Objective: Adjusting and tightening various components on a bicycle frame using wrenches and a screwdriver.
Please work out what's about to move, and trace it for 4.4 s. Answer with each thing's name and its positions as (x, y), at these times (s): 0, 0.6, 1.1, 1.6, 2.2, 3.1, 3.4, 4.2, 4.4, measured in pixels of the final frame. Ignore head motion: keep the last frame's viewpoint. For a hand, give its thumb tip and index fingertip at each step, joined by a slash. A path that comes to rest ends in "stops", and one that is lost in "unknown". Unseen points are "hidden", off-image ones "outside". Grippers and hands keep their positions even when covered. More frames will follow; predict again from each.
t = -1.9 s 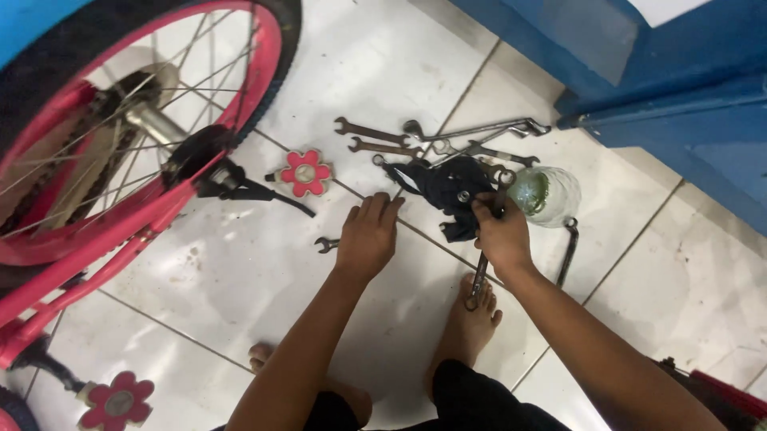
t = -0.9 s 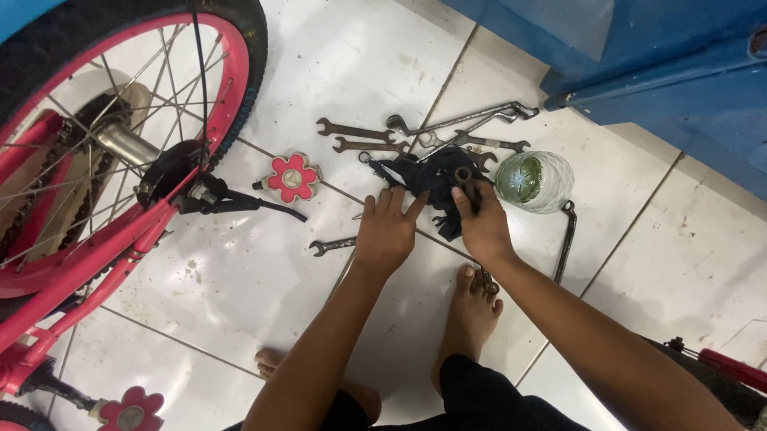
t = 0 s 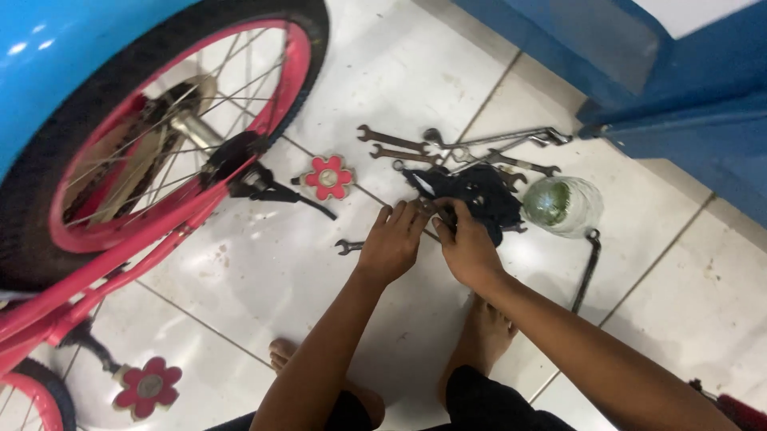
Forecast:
long dark ring wrench: (453, 230) (401, 234) (402, 229) (404, 247) (404, 247) (404, 247) (404, 247) (404, 237) (399, 237)
stubby red-handled screwdriver: hidden (331, 211) (335, 205) (342, 211) (350, 218) (350, 218) (350, 218) (334, 228) (330, 229)
left hand: (415, 226)/(428, 208) (334, 218)/(310, 195) (334, 214)/(322, 194) (373, 207)/(371, 185) (410, 218)/(429, 195) (411, 230)/(438, 203) (403, 237)/(424, 209) (348, 267)/(362, 232) (348, 267)/(357, 230)
right hand: (436, 221)/(443, 207) (372, 212)/(378, 203) (375, 217)/(380, 195) (420, 231)/(417, 203) (467, 221)/(468, 199) (463, 220)/(473, 211) (464, 219)/(472, 216) (326, 185)/(313, 157) (320, 187)/(317, 155)

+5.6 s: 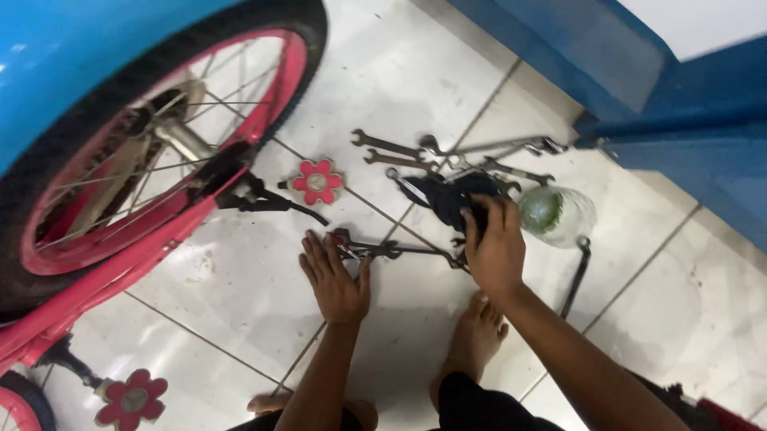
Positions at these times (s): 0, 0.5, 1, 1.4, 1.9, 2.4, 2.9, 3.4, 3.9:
small metal bolt with nut: hidden hidden hidden hidden hidden (425, 210) (442, 208) (481, 227) (484, 226)
left hand: (371, 260)/(328, 236) (371, 258)/(328, 235) (372, 259)/(333, 236) (389, 242)/(371, 216) (406, 206)/(403, 197) (422, 213)/(423, 205) (449, 212)/(445, 206) (478, 227)/(475, 220) (474, 227)/(472, 223)
right hand: (458, 222)/(464, 205) (475, 219)/(488, 214) (507, 210)/(488, 210) (458, 222)/(454, 213) (427, 202)/(441, 195) (480, 212)/(468, 193) (485, 230)/(490, 206) (491, 235)/(487, 226) (497, 231)/(493, 223)

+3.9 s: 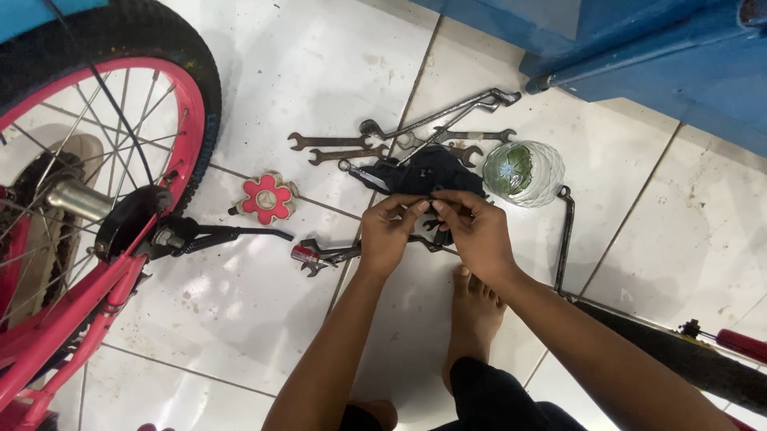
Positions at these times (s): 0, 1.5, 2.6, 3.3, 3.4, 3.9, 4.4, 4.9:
small metal bolt with nut: (430, 201) outside outside outside (14, 405) (168, 374) (217, 354) hidden
left hand: (423, 205)/(421, 201) outside outside outside (9, 424)/outside (152, 408)/(157, 364) (224, 426)/(182, 352) (307, 402)/(316, 354)
right hand: (441, 205)/(437, 196) outside outside outside outside/(1, 372) (183, 393)/(191, 376) (240, 366)/(262, 349) (357, 263)/(374, 254)

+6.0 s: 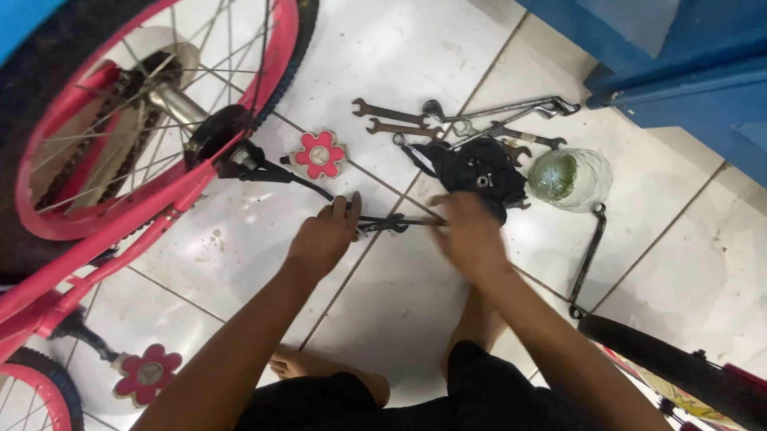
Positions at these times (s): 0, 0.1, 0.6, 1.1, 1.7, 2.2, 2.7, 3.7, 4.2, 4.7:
long dark ring wrench: (411, 221) (407, 223) (415, 227) (527, 245) (547, 242) (540, 236) stops
small open-end wrench: (381, 226) (379, 225) (401, 225) (488, 233) (497, 230) (520, 219) stops
loose pink flower-shaped pedal: (319, 154) (319, 154) (319, 154) (319, 154) (319, 154) (327, 144) (423, 209) (464, 201) (442, 203) (437, 201)
left hand: (350, 233)/(355, 202) (346, 228)/(356, 203) (380, 230)/(382, 206) (468, 223)/(472, 217) (469, 235)/(480, 195) (352, 165)/(345, 124) (424, 225)/(441, 213) (437, 227)/(451, 198) (402, 234)/(404, 196) (415, 231)/(417, 194)
right hand: (433, 216)/(443, 198) (409, 232)/(412, 208) (416, 230)/(424, 212) (501, 240)/(504, 230) (492, 230)/(500, 227) (420, 235)/(413, 227) (464, 218)/(454, 224) (446, 211)/(453, 199) (441, 192)/(451, 171) (457, 171)/(492, 146)

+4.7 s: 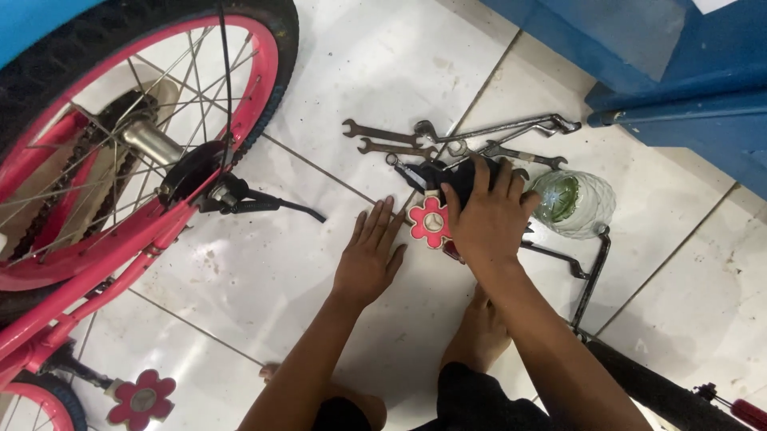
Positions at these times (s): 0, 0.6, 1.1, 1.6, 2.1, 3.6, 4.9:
left hand: (405, 245)/(404, 208) (376, 275)/(373, 237) (231, 361)/(218, 312) (235, 310)/(217, 264) (241, 313)/(226, 271) (121, 266)/(143, 270) (141, 265)/(126, 250)
right hand: (442, 184)/(477, 157) (332, 262)/(332, 220) (184, 309)/(189, 246) (147, 283)/(144, 233) (98, 194)/(104, 177) (202, 271)/(174, 236) (160, 312)/(139, 248)

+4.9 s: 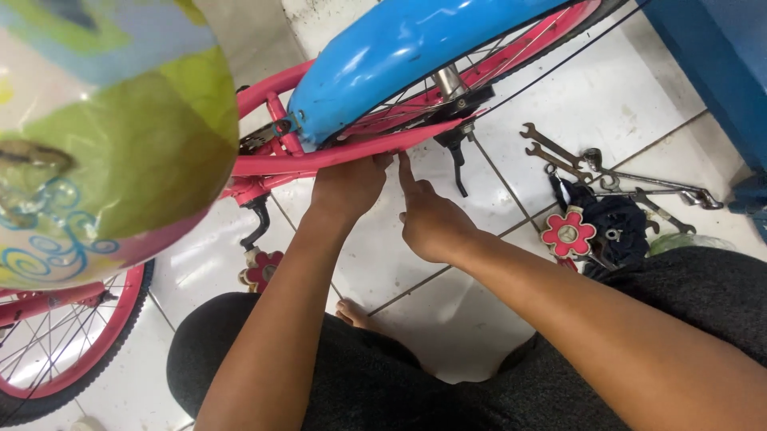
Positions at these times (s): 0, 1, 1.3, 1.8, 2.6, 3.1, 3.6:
left hand: (398, 172)/(380, 156) (389, 170)/(373, 145) (385, 169)/(370, 142) (382, 169)/(372, 138) (362, 213)/(351, 172) (372, 248)/(349, 207) (371, 235)/(341, 199)
right hand: (412, 213)/(412, 160) (427, 220)/(406, 167) (410, 221)/(398, 169) (410, 227)/(400, 172) (414, 226)/(386, 171) (391, 237)/(359, 190) (401, 229)/(372, 184)

